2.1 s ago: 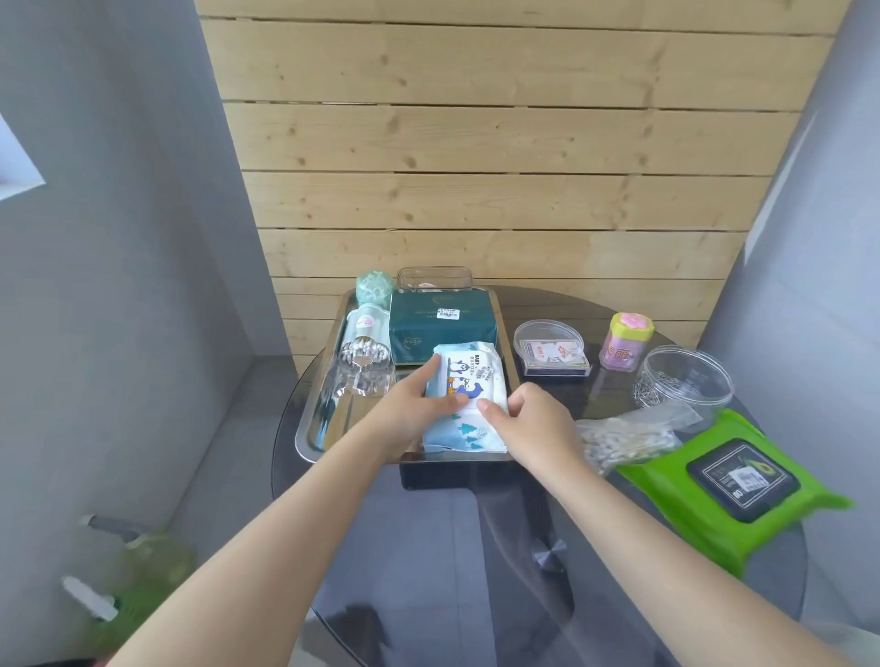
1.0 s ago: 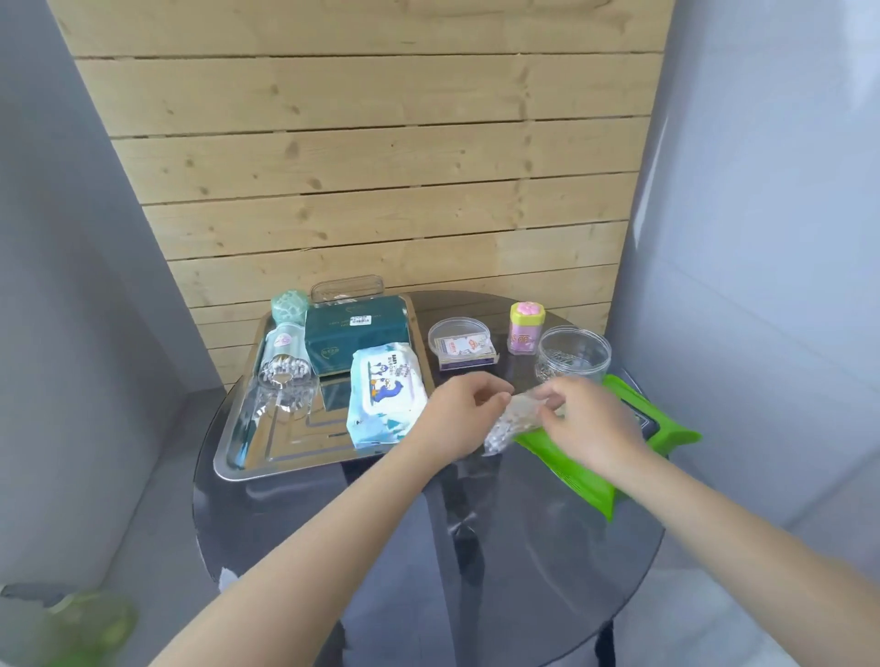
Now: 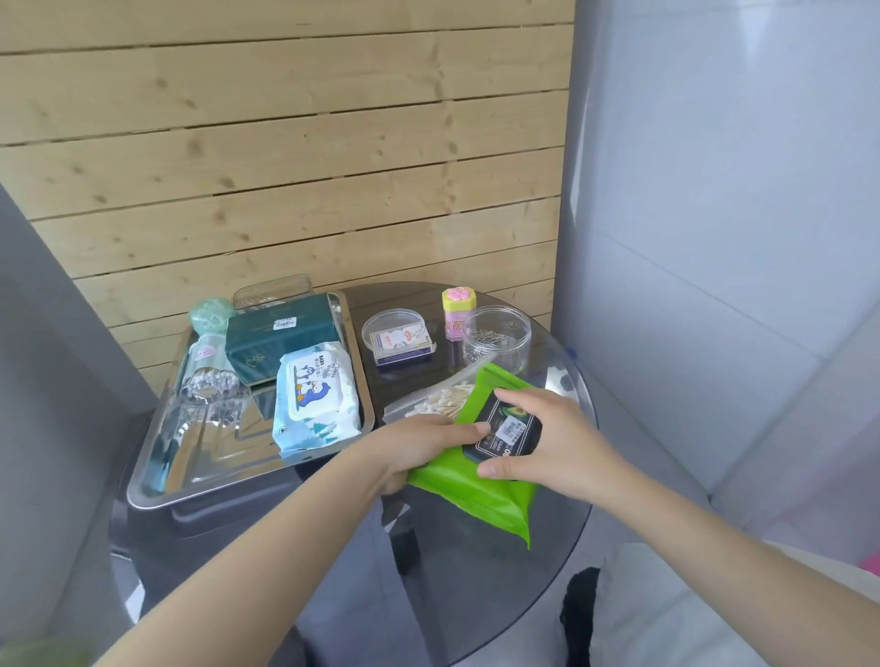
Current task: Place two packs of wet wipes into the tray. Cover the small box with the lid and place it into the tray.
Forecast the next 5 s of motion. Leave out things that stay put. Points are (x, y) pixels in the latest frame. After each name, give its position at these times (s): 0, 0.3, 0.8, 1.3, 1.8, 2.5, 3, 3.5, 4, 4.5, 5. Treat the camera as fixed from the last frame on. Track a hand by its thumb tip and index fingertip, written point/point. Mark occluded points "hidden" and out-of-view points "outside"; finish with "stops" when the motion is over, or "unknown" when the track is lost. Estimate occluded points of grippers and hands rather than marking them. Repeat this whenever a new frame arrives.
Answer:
green wet wipes pack: (488, 451) (386, 398) (296, 378) stops
clear round lid: (393, 327) (393, 327) (393, 327) (393, 327) (393, 327) (423, 309) (486, 279) (488, 320) (495, 305) (406, 315) (392, 340)
clear round plastic box: (496, 340) (496, 340) (496, 340) (496, 340) (496, 340) (496, 340) (496, 340) (490, 344) (495, 333) (397, 353) (381, 376)
left hand: (493, 430)/(487, 445) (388, 381)/(389, 394) (285, 356)/(294, 382) (294, 351)/(285, 372) (351, 329)/(363, 328) (417, 328)/(416, 330) (467, 302)/(466, 299) (446, 306)/(461, 330) (443, 297)/(464, 312) (369, 325)/(413, 333) (353, 330)/(399, 329)
right hand: (473, 473)/(490, 385) (387, 417)/(406, 328) (313, 387)/(330, 341) (320, 378)/(327, 335) (389, 335)/(385, 335) (454, 304)/(447, 304) (476, 254)/(479, 243) (461, 324)/(490, 293) (473, 327)/(496, 271) (375, 347)/(384, 273) (380, 369)/(359, 302)

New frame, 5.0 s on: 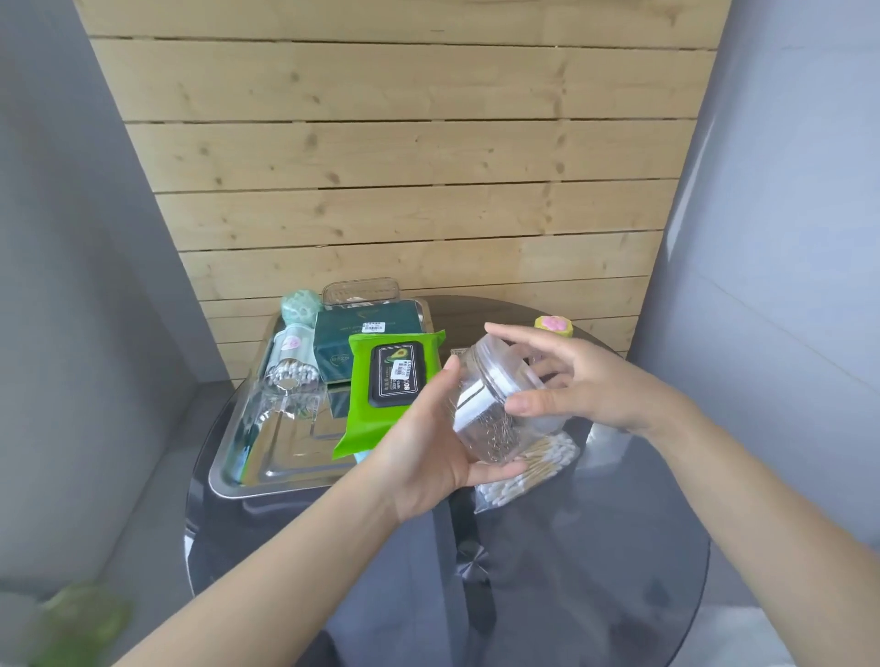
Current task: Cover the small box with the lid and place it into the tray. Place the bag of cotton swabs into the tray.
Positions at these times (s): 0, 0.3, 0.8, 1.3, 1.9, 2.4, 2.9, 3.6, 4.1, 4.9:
clear round lid: (510, 374) (526, 389) (549, 391) (506, 361) (272, 353) (297, 409) (302, 399) (312, 385) stops
clear round plastic box: (491, 410) (504, 419) (523, 419) (481, 390) (272, 385) (306, 435) (309, 429) (316, 418) stops
left hand: (466, 355)/(513, 361) (479, 364)/(511, 361) (504, 369)/(523, 360) (463, 337)/(477, 316) (214, 340)/(255, 376) (260, 382)/(283, 418) (264, 386)/(276, 374) (265, 375)/(280, 368) (390, 395)/(415, 394) (498, 412)/(486, 422)
right hand: (503, 407)/(478, 326) (505, 386)/(492, 342) (534, 417)/(513, 324) (471, 382)/(474, 294) (226, 395)/(268, 304) (254, 456)/(297, 387) (277, 443)/(297, 383) (308, 403)/(311, 367) (453, 402)/(444, 394) (533, 399)/(530, 405)

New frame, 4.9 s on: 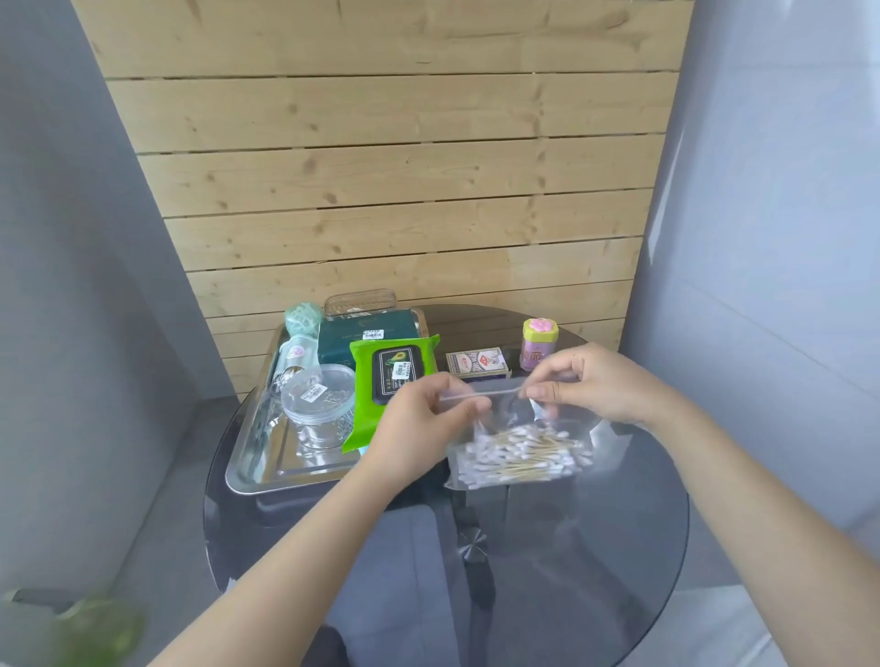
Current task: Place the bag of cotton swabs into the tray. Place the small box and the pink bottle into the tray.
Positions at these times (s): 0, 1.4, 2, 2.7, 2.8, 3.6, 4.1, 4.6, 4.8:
bag of cotton swabs: (520, 440) (292, 452) (305, 457) (293, 456) stops
small printed cardboard box: (477, 364) (477, 364) (477, 364) (477, 364) (477, 364) (492, 360) (355, 342) (247, 395) (266, 411)
pink bottle with yellow cap: (538, 344) (538, 344) (538, 344) (538, 344) (538, 344) (539, 348) (452, 334) (324, 354) (319, 359)
left hand: (489, 401)/(479, 412) (275, 444)/(280, 441) (300, 449)/(299, 430) (425, 369)/(436, 367) (459, 361)/(467, 357) (496, 375)/(486, 346) (369, 361)/(360, 349) (243, 374)/(247, 406) (262, 368)/(246, 409)
right hand: (520, 389)/(517, 394) (305, 457)/(340, 430) (315, 449)/(339, 433) (462, 375)/(453, 369) (489, 366)/(481, 360) (529, 344)/(531, 316) (441, 334)/(439, 290) (309, 359)/(304, 314) (302, 365)/(299, 320)

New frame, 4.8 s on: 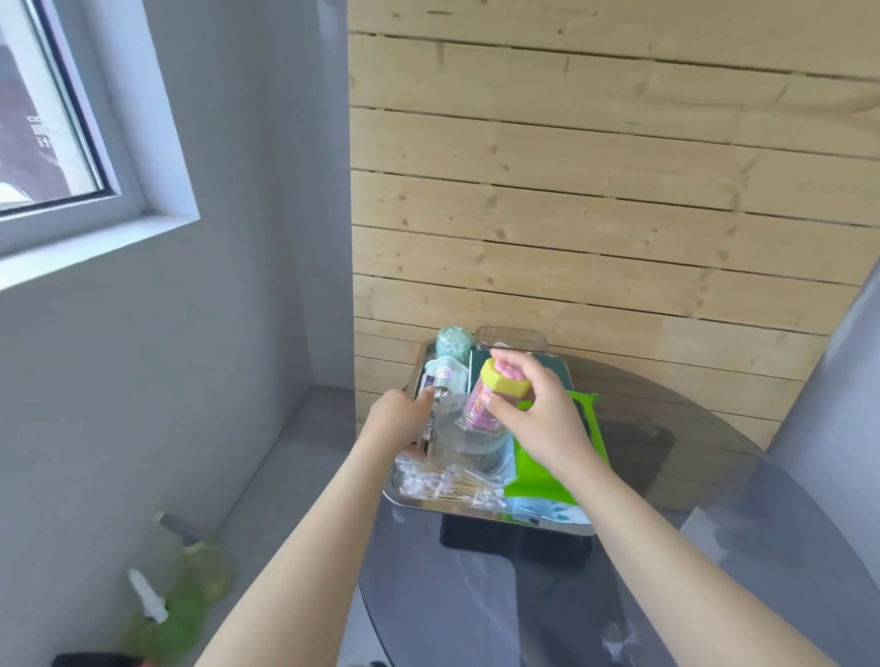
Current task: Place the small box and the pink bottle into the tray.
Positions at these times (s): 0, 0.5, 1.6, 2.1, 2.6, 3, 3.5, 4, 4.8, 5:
pink bottle with yellow cap: (496, 393) (499, 400) (501, 398) (464, 355) (452, 376) (454, 377) (698, 437) stops
metal tray: (495, 441) (495, 441) (495, 441) (495, 441) (495, 441) (495, 441) (495, 441) (503, 439) (696, 505) (720, 510)
left hand: (428, 384)/(412, 421) (421, 402)/(426, 398) (450, 401)/(464, 394) (426, 356)/(439, 350) (441, 357)/(450, 347) (447, 355)/(447, 341) (454, 376)/(433, 378) (473, 403)/(423, 386) (667, 467)/(594, 430) (697, 476)/(615, 436)
right hand: (483, 396)/(488, 352) (487, 400)/(493, 357) (487, 398)/(506, 366) (453, 360)/(474, 334) (449, 373)/(450, 362) (464, 372)/(453, 358) (573, 392)/(579, 378) (572, 416)/(555, 427) (818, 490)/(775, 516) (841, 490)/(811, 520)

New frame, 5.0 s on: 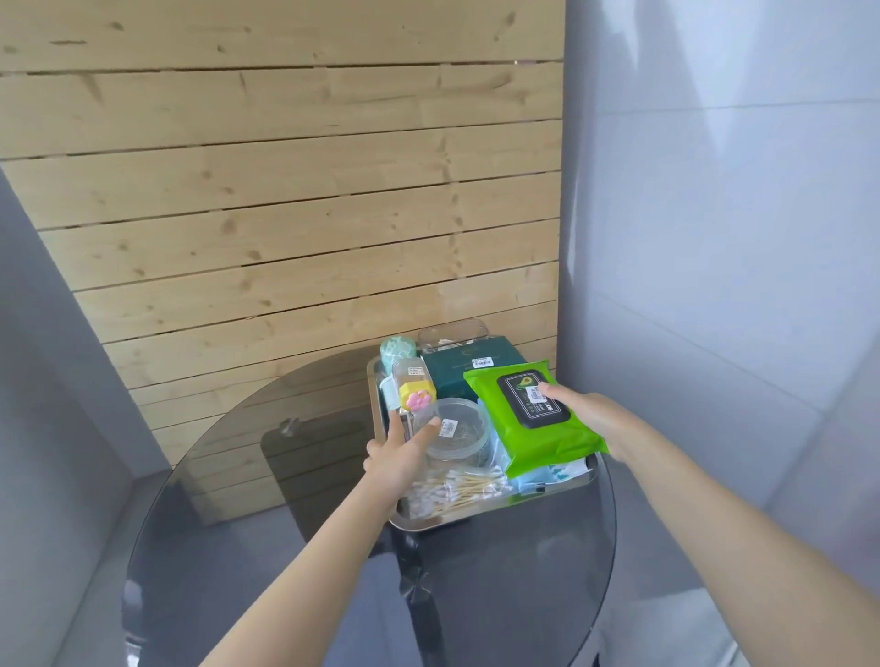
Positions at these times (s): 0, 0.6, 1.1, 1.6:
metal tray: (477, 432) (509, 423) stops
left hand: (441, 415)/(394, 406) (480, 406)/(429, 397) (484, 405)/(433, 397) (476, 408)/(431, 399)
right hand: (532, 381)/(543, 409) (571, 376)/(572, 405) (577, 371)/(575, 403) (577, 371)/(580, 402)

